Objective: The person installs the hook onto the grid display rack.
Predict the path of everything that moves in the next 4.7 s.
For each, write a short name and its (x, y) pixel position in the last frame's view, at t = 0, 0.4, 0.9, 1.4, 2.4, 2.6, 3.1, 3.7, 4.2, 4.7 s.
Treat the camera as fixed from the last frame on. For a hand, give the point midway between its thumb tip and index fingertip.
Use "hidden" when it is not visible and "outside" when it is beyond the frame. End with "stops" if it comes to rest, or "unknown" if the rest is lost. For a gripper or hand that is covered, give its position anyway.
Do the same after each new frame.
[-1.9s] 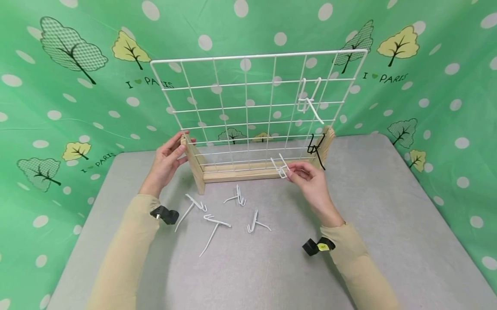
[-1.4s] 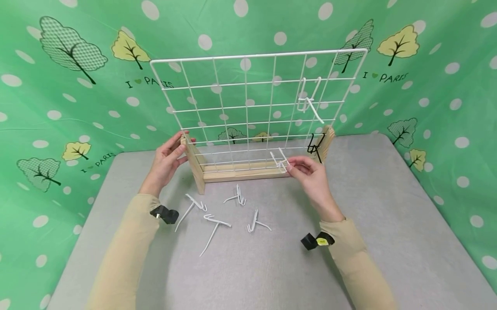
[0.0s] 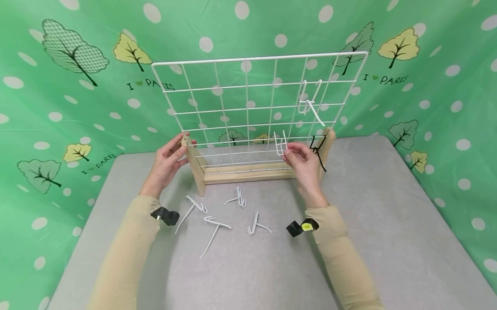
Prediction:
right hand: (283, 148) (281, 151) (280, 156) (282, 162) (275, 180) (273, 182) (270, 187) (258, 206) (252, 214) (251, 222)

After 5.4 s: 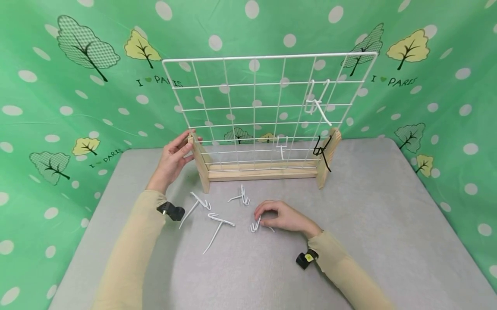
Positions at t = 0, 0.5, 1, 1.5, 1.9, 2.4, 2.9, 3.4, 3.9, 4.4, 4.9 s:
short white wire hook: (258, 223) (256, 225) (254, 219) (254, 214) (253, 207) (254, 204) (255, 198) (256, 191) (253, 186) (252, 181) (253, 177)
right hand: (256, 224) (254, 225) (253, 220) (253, 214) (253, 207) (254, 203) (256, 196) (257, 189) (254, 183) (253, 178) (254, 174)

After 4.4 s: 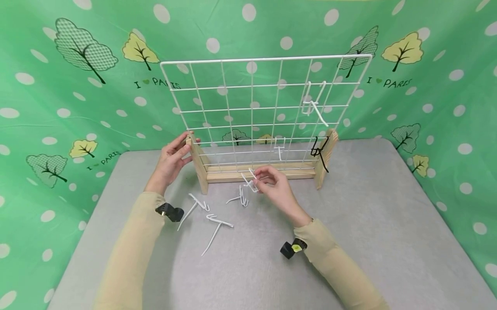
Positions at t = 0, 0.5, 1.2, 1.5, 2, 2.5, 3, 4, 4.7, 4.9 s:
short white wire hook: (250, 182) (251, 178) (254, 169) (255, 167) (258, 161) (259, 156) (261, 149) (264, 132) (264, 117) (263, 114)
right hand: (251, 179) (252, 175) (257, 166) (258, 163) (261, 159) (262, 153) (264, 146) (268, 126) (267, 111) (266, 108)

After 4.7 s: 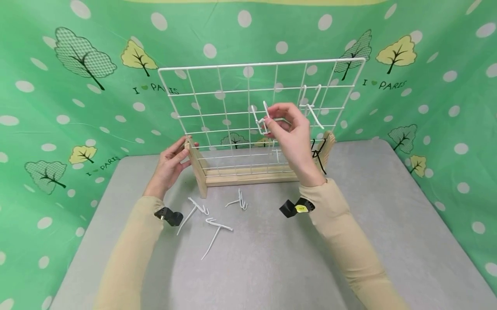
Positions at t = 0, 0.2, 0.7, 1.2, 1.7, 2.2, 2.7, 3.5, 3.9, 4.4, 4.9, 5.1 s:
short white wire hook: (261, 121) (260, 117) (258, 106) (260, 97) (260, 101) stops
right hand: (264, 114) (263, 111) (263, 100) (263, 93) (263, 97) (263, 104) (262, 124) (255, 150) (249, 162) (247, 174) (245, 181) (243, 185)

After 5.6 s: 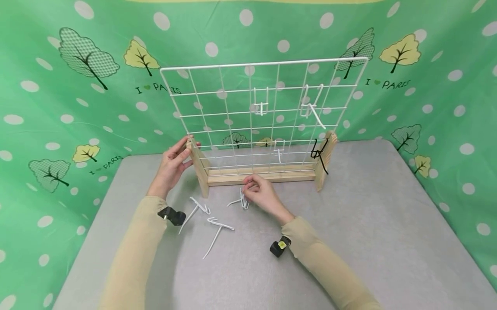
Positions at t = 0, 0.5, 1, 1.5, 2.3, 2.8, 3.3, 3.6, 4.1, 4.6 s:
short white wire hook: (242, 201) (242, 200) (242, 200) (249, 202) (263, 217) (269, 224) (268, 219) (266, 214) (264, 209) (263, 202)
right hand: (241, 189) (238, 190) (237, 191) (242, 193) (257, 212) (268, 220) (268, 215) (267, 212) (265, 207) (265, 202)

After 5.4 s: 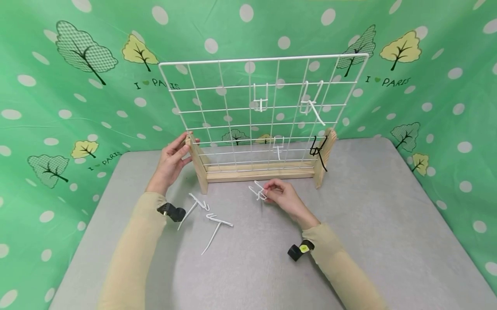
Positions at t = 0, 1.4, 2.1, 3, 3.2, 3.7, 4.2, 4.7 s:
short white wire hook: (259, 191) (249, 178) (246, 171) (246, 161) (245, 159) (243, 151) (242, 149) (242, 147)
right hand: (261, 192) (252, 178) (250, 172) (249, 161) (248, 158) (246, 152) (244, 149) (244, 148)

